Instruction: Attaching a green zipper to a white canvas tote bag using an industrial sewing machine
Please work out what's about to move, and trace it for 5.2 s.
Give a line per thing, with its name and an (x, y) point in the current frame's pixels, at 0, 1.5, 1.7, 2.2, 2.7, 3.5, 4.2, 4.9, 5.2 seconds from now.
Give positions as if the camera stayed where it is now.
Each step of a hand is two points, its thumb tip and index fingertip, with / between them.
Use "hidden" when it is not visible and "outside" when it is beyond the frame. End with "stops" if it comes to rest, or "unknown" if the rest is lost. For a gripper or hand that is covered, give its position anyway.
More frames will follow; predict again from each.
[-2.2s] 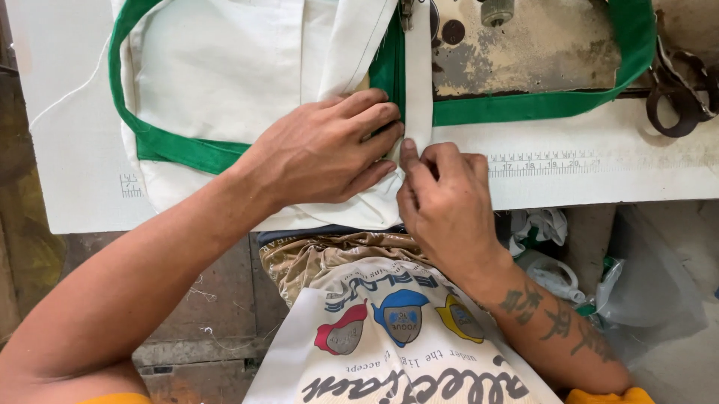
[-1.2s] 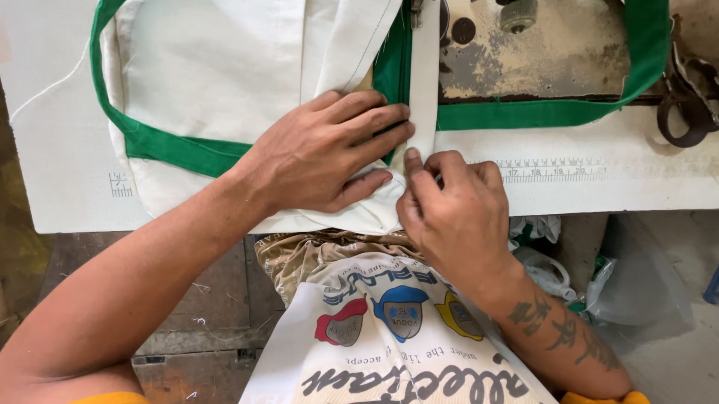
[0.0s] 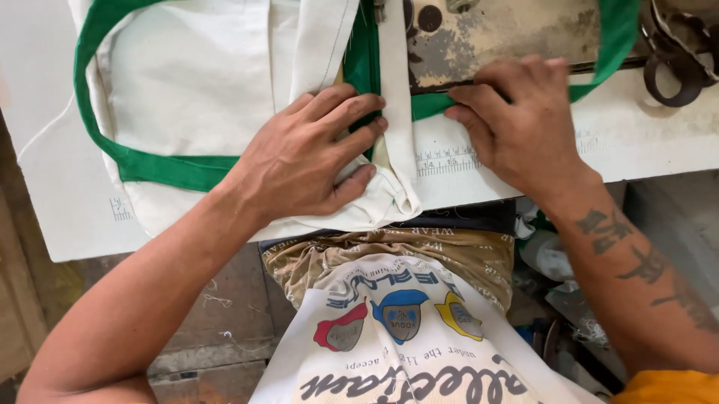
white canvas tote bag with green handles and zipper: (247, 107) (241, 111) (240, 115) (238, 119) (236, 118) (236, 115) (242, 113) (238, 116) (240, 119)
left hand: (375, 167)/(380, 125) (364, 176)/(377, 128) (369, 167)/(378, 127) (364, 169)/(375, 127) (364, 176)/(381, 132) (365, 177)/(382, 132) (370, 177)/(390, 129) (365, 187)/(386, 144) (366, 190)/(398, 141)
right hand: (447, 106)/(454, 94) (398, 182)/(403, 185) (414, 174)/(417, 147) (397, 142)/(405, 143) (406, 129)/(417, 161) (401, 136)/(410, 157) (399, 183)/(428, 152) (403, 194)/(405, 177) (416, 190)/(423, 160)

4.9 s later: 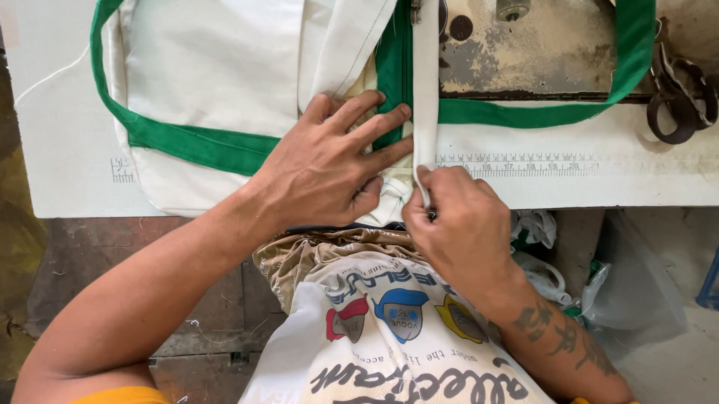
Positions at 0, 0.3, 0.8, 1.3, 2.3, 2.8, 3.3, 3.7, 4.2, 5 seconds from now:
white canvas tote bag with green handles and zipper: (270, 92) (270, 95) (269, 93) (265, 92) (274, 86) (273, 75) (273, 68) (259, 61) (253, 25) (283, 48)
left hand: (385, 179)/(410, 142) (384, 184)/(422, 140) (390, 178)/(419, 127) (378, 180)/(409, 132) (407, 167)/(401, 146) (405, 121)/(410, 103) (379, 132)/(413, 90) (378, 124)/(408, 90) (378, 75)/(411, 45) (392, 103)/(414, 72)
right hand: (417, 192)/(422, 176) (431, 190)/(444, 161) (403, 215)/(414, 175) (399, 186)/(414, 127) (443, 164)/(421, 123) (428, 135)/(408, 124) (430, 151)/(407, 130) (431, 139)/(410, 120) (427, 103)/(415, 79) (418, 155)/(408, 122)

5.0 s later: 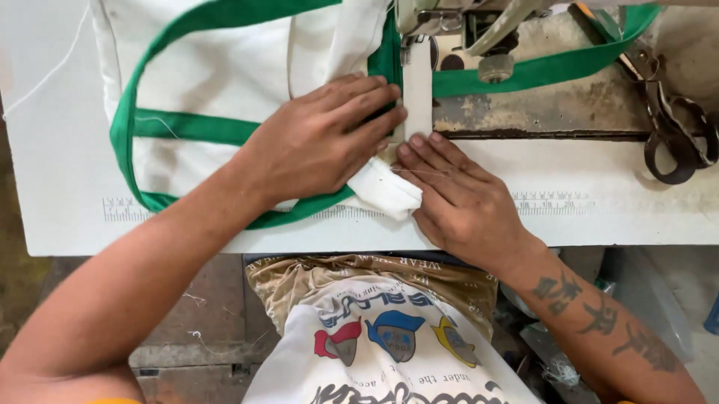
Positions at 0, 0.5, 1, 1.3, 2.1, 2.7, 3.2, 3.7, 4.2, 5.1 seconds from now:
white canvas tote bag with green handles and zipper: (270, 90) (266, 95) (267, 97) (266, 99) (254, 83) (275, 117) (273, 124) (266, 132) (248, 146) (233, 136)
left hand: (382, 140)/(403, 110) (380, 148)/(402, 106) (382, 155)/(407, 110) (383, 150)/(404, 119) (382, 126)/(402, 90) (408, 257)/(393, 259) (419, 154)/(417, 137) (327, 273)/(327, 267) (242, 230)/(203, 119) (367, 196)/(424, 166)
right hand: (408, 191)/(397, 160) (406, 194)/(392, 185) (420, 159)/(424, 121) (405, 171)/(410, 120) (414, 154)/(410, 101) (445, 109)/(463, 64) (409, 177)/(439, 183) (463, 160)/(460, 146) (417, 183)/(446, 164) (428, 188)/(468, 163)

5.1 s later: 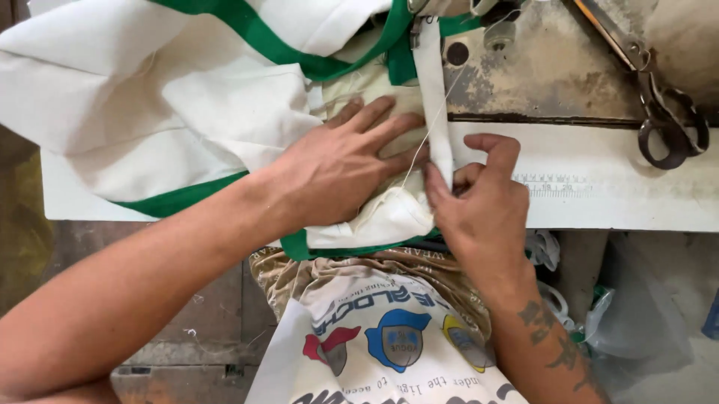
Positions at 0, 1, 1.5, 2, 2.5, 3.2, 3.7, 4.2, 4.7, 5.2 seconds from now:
white canvas tote bag with green handles and zipper: (247, 112) (234, 115) (236, 112) (241, 105) (242, 100) (249, 92) (256, 89) (245, 122) (236, 122) (235, 131)
left hand: (371, 176)/(426, 148) (388, 182)/(425, 156) (398, 138)/(428, 99) (391, 157)/(418, 102) (388, 161)/(412, 88) (374, 159)/(409, 85) (363, 235)/(365, 174) (402, 276)/(416, 234) (393, 144)/(398, 133) (379, 157)/(395, 143)
right hand: (429, 169)/(467, 146) (431, 169)/(443, 169) (412, 185)/(419, 175) (410, 156)/(421, 98) (404, 151)/(418, 88) (409, 154)/(416, 91) (410, 124)/(418, 61) (435, 160)/(420, 134) (400, 174)/(425, 193) (413, 188)/(422, 189)

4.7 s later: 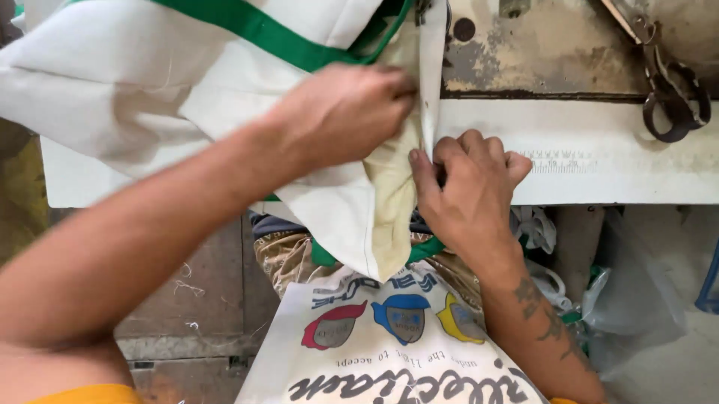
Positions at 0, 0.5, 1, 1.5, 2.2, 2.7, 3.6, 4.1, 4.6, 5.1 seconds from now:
white canvas tote bag with green handles and zipper: (247, 101) (245, 112) (257, 105) (267, 95) (261, 101) (263, 98) (269, 122) (265, 137) (255, 123) (280, 123)
left hand: (407, 121)/(412, 109) (391, 136)/(407, 121) (393, 146)/(424, 106) (397, 18)/outside (402, 101)/(420, 58) (396, 94)/(415, 42) (375, 179)/(346, 35) (352, 73)/(331, 32) outside (279, 27)/(301, 11)
right hand: (414, 151)/(437, 171) (425, 167)/(433, 168) (416, 141)/(424, 85) (412, 142)/(413, 86) (412, 149)/(415, 93) (415, 141)/(407, 79) (565, 155)/(585, 108) (418, 175)/(427, 106) (394, 88)/(391, 45) (368, 49)/(362, 48)

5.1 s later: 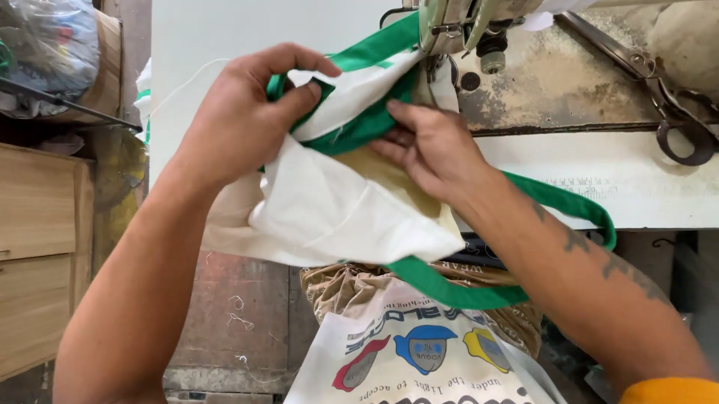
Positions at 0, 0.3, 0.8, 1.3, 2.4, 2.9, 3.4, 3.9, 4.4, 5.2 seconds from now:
white canvas tote bag with green handles and zipper: (320, 163) (309, 177) (325, 170) (317, 176) (318, 168) (306, 167) (308, 166) (339, 186) (327, 185) (324, 188)
left hand: (319, 95)/(334, 83) (389, 106)/(387, 74) (362, 81)/(344, 100) (363, 180)/(391, 112) (398, 120)/(385, 84) (404, 182)/(412, 147) (387, 167)/(391, 151) (241, 119)/(183, 99) (227, 164)/(216, 134) (393, 193)/(417, 137)
right hand: (389, 103)/(386, 103) (395, 119)/(409, 124) (401, 120)/(409, 88) (427, 167)/(437, 171) (406, 171)/(411, 137) (501, 147)/(512, 119) (418, 258)/(395, 236) (463, 261)/(484, 239) (442, 271)/(438, 257) (494, 143)/(522, 79)

